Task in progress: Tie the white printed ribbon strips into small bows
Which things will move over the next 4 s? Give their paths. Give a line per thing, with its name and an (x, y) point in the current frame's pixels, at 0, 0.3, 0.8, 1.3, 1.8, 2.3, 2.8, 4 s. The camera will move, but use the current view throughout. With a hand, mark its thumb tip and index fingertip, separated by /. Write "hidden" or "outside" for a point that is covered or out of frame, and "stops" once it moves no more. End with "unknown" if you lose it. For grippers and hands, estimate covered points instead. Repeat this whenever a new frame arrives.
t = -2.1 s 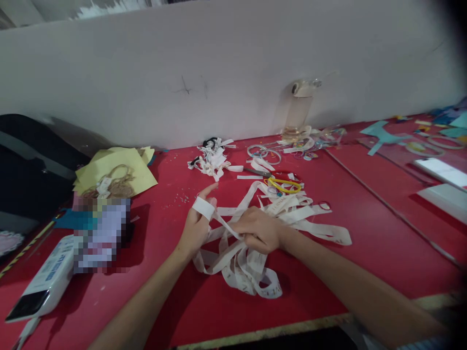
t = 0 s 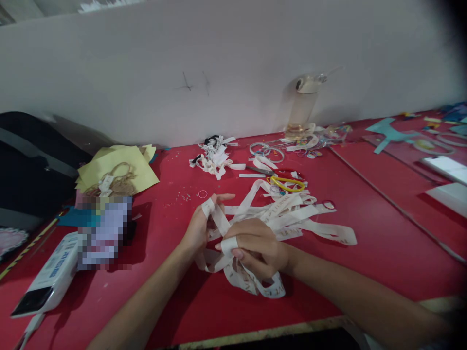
long white printed ribbon: (228, 249) (233, 249) (232, 247) (237, 250) (219, 240) (234, 246) (233, 252) (234, 248)
left hand: (215, 196)/(231, 197) (204, 190)/(222, 191) (228, 204)/(232, 199) (237, 244)/(231, 247) (238, 254)/(253, 235) (216, 200)/(227, 190) (198, 191)/(216, 183) (207, 199)/(212, 194)
right hand: (235, 254)/(221, 254) (241, 234)/(228, 237) (241, 252)/(226, 250) (248, 254)/(227, 250) (233, 216)/(226, 214) (229, 222)/(241, 233) (221, 235)/(227, 242) (228, 236)/(242, 240)

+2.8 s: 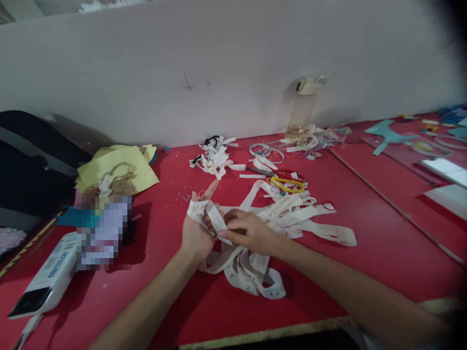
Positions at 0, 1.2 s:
left hand: (199, 191)/(216, 183) (208, 199)/(212, 195)
right hand: (221, 235)/(227, 243) (228, 237)/(243, 241)

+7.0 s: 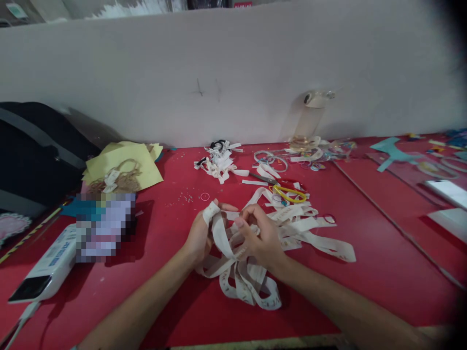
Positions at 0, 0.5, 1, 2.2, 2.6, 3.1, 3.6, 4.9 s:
long white printed ribbon: (228, 250) (238, 251) (230, 271) (218, 261) (220, 261) (223, 266) (227, 275) (237, 255)
left hand: (217, 203)/(230, 212) (219, 201)/(231, 197) (224, 205)/(233, 195) (223, 205)/(231, 197) (224, 207)/(228, 190) (227, 214)/(234, 196) (225, 213)/(230, 198) (227, 231)/(236, 232)
right hand: (236, 217)/(242, 223) (234, 230)/(236, 235) (221, 247)/(220, 251) (219, 279)/(215, 256) (211, 283)/(206, 244) (211, 288)/(212, 253) (224, 259)/(214, 244) (240, 226)/(238, 229)

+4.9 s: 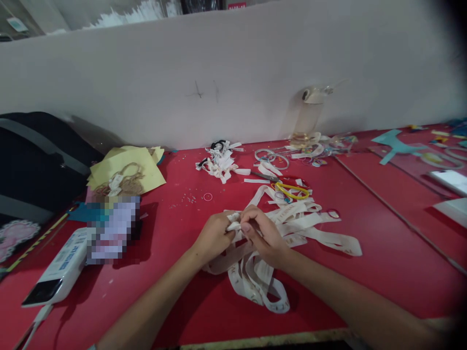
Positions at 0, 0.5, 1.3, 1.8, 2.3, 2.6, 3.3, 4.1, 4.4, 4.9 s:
long white printed ribbon: (242, 253) (243, 253) (249, 245) (245, 250) (240, 254) (241, 255) (239, 256) (240, 254) (240, 252) (243, 251)
left hand: (231, 230)/(240, 231) (233, 230)/(240, 233) (233, 228)/(249, 227) (232, 216)/(238, 216) (227, 222)/(240, 202) (228, 222)/(241, 203) (231, 220)/(239, 202) (227, 222)/(236, 221) (227, 224)/(236, 215) (228, 224)/(230, 226)
right hand: (244, 224)/(242, 227) (241, 224)/(238, 224) (270, 192)/(264, 189) (241, 222)/(243, 220) (238, 224)/(237, 223) (239, 224)/(237, 225) (237, 230)/(239, 233) (239, 226)/(226, 218) (236, 228)/(229, 223) (238, 220)/(235, 226)

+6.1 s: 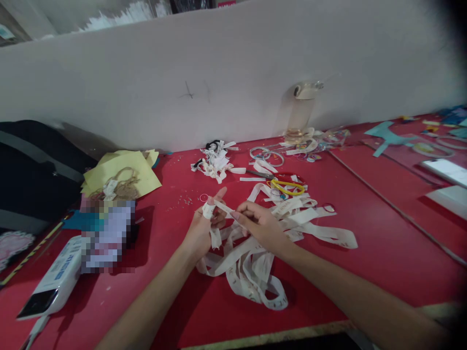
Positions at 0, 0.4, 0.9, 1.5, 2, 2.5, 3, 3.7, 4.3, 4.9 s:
left hand: (215, 197)/(226, 191) (212, 196)/(223, 190) (198, 193)/(208, 190) (208, 197)/(219, 197) (208, 197)/(219, 197) (201, 196)/(211, 199) (201, 195)/(211, 199) (206, 199)/(217, 199) (214, 199)/(222, 198) (219, 200)/(228, 201)
right hand: (235, 214)/(238, 219) (230, 223)/(231, 227) (236, 213)/(237, 217) (260, 197)/(253, 190) (266, 193)/(255, 187) (246, 208)/(242, 205) (245, 211)/(242, 207) (242, 210)/(244, 206) (243, 222)/(238, 216) (245, 223)/(234, 218)

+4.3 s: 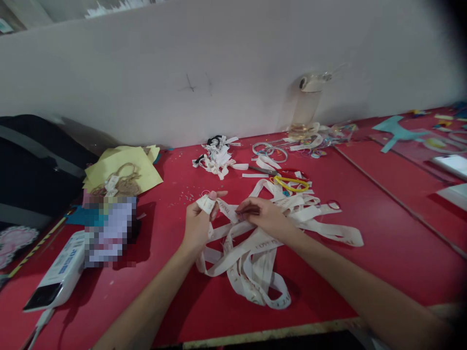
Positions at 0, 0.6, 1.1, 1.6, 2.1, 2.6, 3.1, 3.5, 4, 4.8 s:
left hand: (216, 195)/(224, 195) (221, 196)/(230, 197) (221, 197)/(229, 197) (221, 197)/(229, 197) (218, 195)/(227, 196) (218, 195)/(225, 190) (219, 195)/(219, 208) (223, 197)/(226, 204) (215, 194)/(212, 209) (213, 193)/(213, 209)
right hand: (246, 218)/(240, 213) (247, 219)/(236, 215) (249, 211)/(240, 213) (252, 202)/(244, 193) (263, 191)/(262, 186) (271, 193)/(263, 194) (274, 191)/(263, 189) (263, 197)/(250, 195) (263, 198)/(250, 190) (260, 204)/(252, 196)

